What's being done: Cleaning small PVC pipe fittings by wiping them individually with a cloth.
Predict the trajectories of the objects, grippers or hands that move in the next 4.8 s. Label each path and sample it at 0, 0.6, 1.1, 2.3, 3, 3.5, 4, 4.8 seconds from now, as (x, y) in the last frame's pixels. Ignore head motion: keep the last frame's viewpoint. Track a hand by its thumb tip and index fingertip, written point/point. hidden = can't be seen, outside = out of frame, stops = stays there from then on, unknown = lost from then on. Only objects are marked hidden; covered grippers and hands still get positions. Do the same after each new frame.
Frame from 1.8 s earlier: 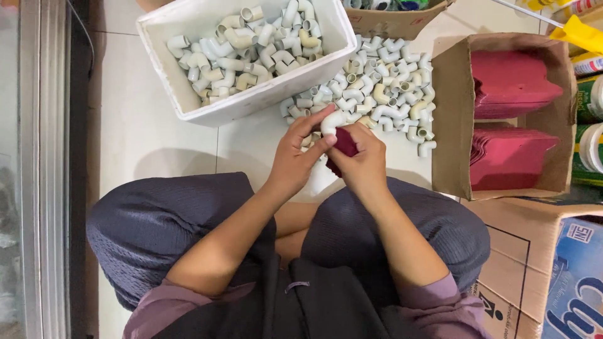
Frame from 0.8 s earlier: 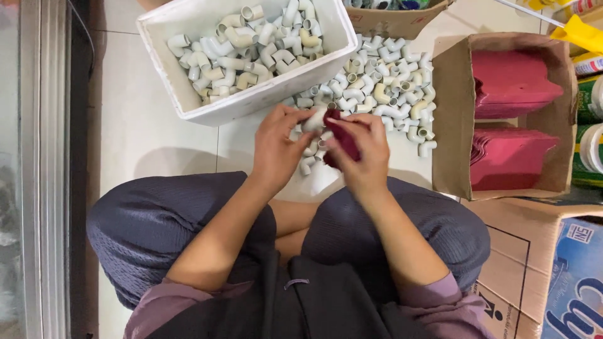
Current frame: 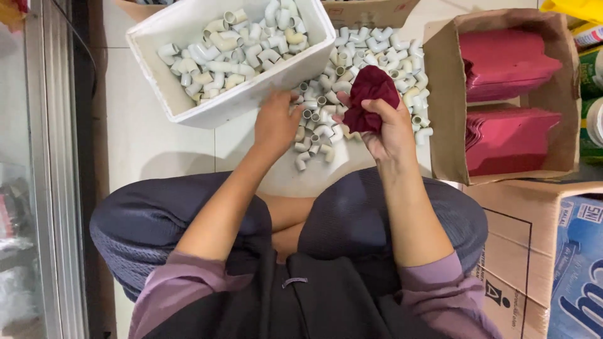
maroon wiping cloth: (370, 96) (350, 101) (311, 143) (321, 146) (334, 147) (354, 115) (345, 121) (312, 129)
white PVC elbow fitting: hidden (313, 98) (302, 107) (309, 119) (310, 124) hidden hidden hidden
left hand: (303, 106)/(296, 99) (319, 111)/(311, 107) (302, 123)/(300, 115) (306, 126)/(307, 107) (314, 132)/(305, 116) (293, 115)/(292, 112) (282, 133)/(280, 129) (307, 127)/(307, 111)
right hand: (362, 101)/(374, 88) (340, 95)/(355, 86) (311, 122)/(305, 115) (305, 130)/(311, 129) (331, 115)/(328, 129) (348, 101)/(352, 103) (332, 110)/(337, 106) (310, 124)/(303, 103)

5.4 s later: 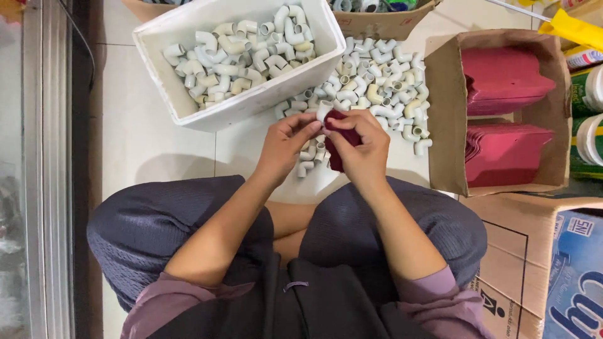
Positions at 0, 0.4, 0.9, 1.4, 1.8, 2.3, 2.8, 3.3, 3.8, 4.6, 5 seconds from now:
maroon wiping cloth: (340, 137) (330, 158) (342, 139) (358, 136) (371, 117) (346, 129) (350, 127) (356, 119) (328, 144) (361, 117) (382, 103)
white PVC elbow fitting: (323, 112) (319, 120) (330, 125) (265, 72) hidden hidden hidden hidden hidden hidden hidden
left hand: (317, 125)/(318, 118) (310, 115)/(320, 107) (323, 127)/(313, 113) (266, 88)/(256, 75) (306, 139)/(303, 138) (301, 140)/(299, 138) (309, 142)/(304, 128) (315, 126)/(309, 124) (313, 127)/(315, 152) (313, 111)/(315, 112) (313, 54)/(311, 50)
right hand: (324, 130)/(330, 124) (312, 151)/(315, 145) (320, 136)/(331, 123) (357, 130)/(347, 117) (364, 115)/(370, 105) (333, 122)/(339, 114) (341, 119)/(347, 113) (363, 96)/(357, 106) (324, 134)/(313, 113) (351, 105)/(367, 94) (381, 113)/(388, 85)

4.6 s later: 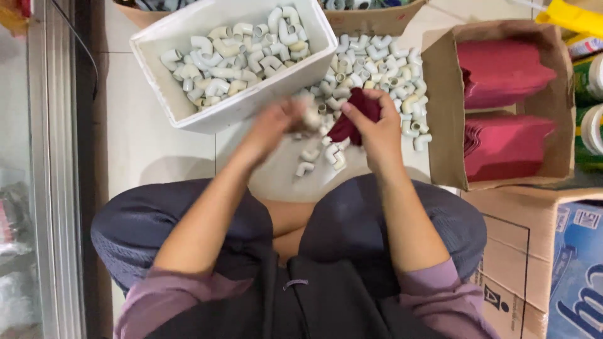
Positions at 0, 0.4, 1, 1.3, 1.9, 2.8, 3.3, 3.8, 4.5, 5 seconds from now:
maroon wiping cloth: (355, 117) (375, 102) (362, 114) (306, 124) (330, 134) (333, 133) (345, 139) (383, 110) (357, 117) (308, 113)
white PVC elbow fitting: hidden hidden hidden hidden (310, 122) (320, 136) (306, 104) hidden hidden hidden
left hand: (307, 112)/(311, 113) (305, 57)/(304, 53) (300, 139)/(294, 135) (308, 134)/(301, 127) (304, 131)/(301, 122) (311, 134)/(312, 128) (303, 110)/(299, 106) (284, 120)/(278, 123) (292, 129)/(284, 128) (311, 126)/(302, 121)
right hand: (344, 105)/(361, 94) (375, 112)/(381, 84) (354, 97)/(358, 98) (302, 128)/(300, 116) (311, 134)/(318, 121) (305, 142)/(319, 126) (336, 129)/(344, 129) (376, 112)/(387, 102) (347, 118)/(355, 109) (305, 130)/(299, 109)

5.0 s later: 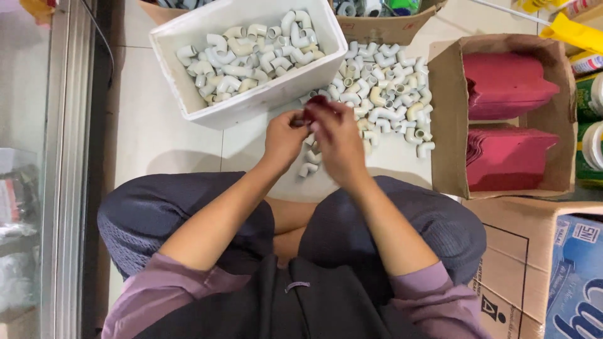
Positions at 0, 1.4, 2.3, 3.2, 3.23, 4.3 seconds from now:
maroon wiping cloth: (317, 108) (330, 130) (361, 120) (359, 114) (359, 112) (343, 141)
white PVC elbow fitting: (298, 121) (322, 125) (286, 60) hidden hidden hidden
white PVC elbow fitting: hidden hidden hidden (313, 116) (318, 115) (323, 135)
left hand: (317, 122)/(308, 118) (314, 125)/(317, 117) (283, 72)/(278, 58) (314, 128)/(307, 122) (317, 128)/(312, 122) (315, 141)/(321, 138)
right hand: (313, 125)/(308, 103) (312, 134)/(318, 116) (377, 98)/(358, 97) (350, 119)/(357, 104) (343, 117)/(355, 103) (339, 128)/(337, 123)

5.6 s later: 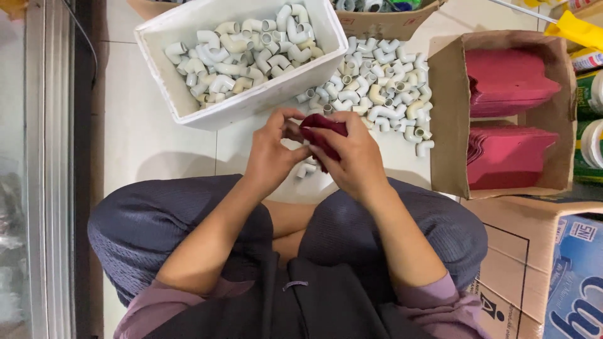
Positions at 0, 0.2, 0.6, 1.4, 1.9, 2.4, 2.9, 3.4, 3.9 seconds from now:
maroon wiping cloth: (323, 135) (365, 123) (400, 107) (348, 113) (337, 132) (330, 140) (331, 139) (345, 126) (365, 110)
white PVC elbow fitting: (306, 137) (299, 96) hidden hidden hidden hidden hidden hidden hidden
white PVC elbow fitting: hidden hidden hidden (317, 114) (314, 123) (314, 119) (312, 127) (321, 121) hidden
left hand: (320, 148)/(304, 120) (302, 103)/(292, 94) (316, 91)/(306, 87) (319, 123)/(307, 113) (316, 135)/(307, 117) (312, 128)/(312, 114) (313, 132)/(313, 112) (319, 134)/(315, 114) (325, 113)/(323, 106)
right hand: (312, 146)/(311, 130) (356, 114)/(360, 109) (387, 104)/(398, 93) (339, 107)/(349, 100) (337, 115)/(333, 109) (314, 139)/(326, 134) (320, 129)/(325, 135) (346, 115)/(347, 114) (376, 109)/(366, 90)

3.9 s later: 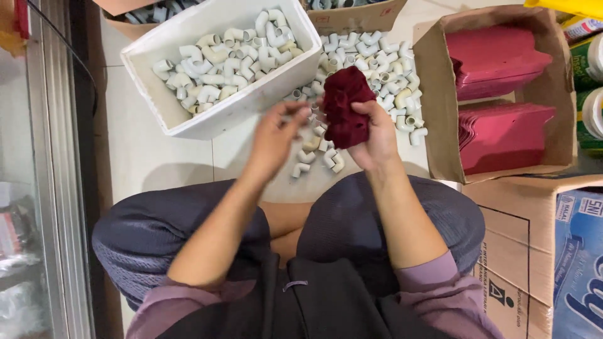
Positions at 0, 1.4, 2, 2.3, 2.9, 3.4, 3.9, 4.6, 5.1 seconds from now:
maroon wiping cloth: (346, 105) (368, 99) (348, 107) (304, 118) (328, 144) (318, 134) (318, 129) (295, 130) (377, 102)
white PVC elbow fitting: (306, 156) (306, 156) (296, 146) (285, 138) (314, 134) (298, 128) (306, 137) (282, 144) hidden
left hand: (307, 112)/(307, 106) (308, 148)/(300, 135) (297, 157)/(292, 150) (300, 133)/(300, 128) (309, 147)/(314, 138) (301, 135)/(297, 120) (307, 144)/(298, 112) (307, 140)/(297, 129) (270, 68)/(245, 44)
right hand: (356, 104)/(345, 86) (385, 84)/(366, 86) (354, 115)/(354, 71) (291, 134)/(284, 117) (328, 115)/(315, 112) (298, 142)/(306, 127) (300, 146)/(299, 119) (293, 145)/(284, 141) (367, 106)/(386, 75)

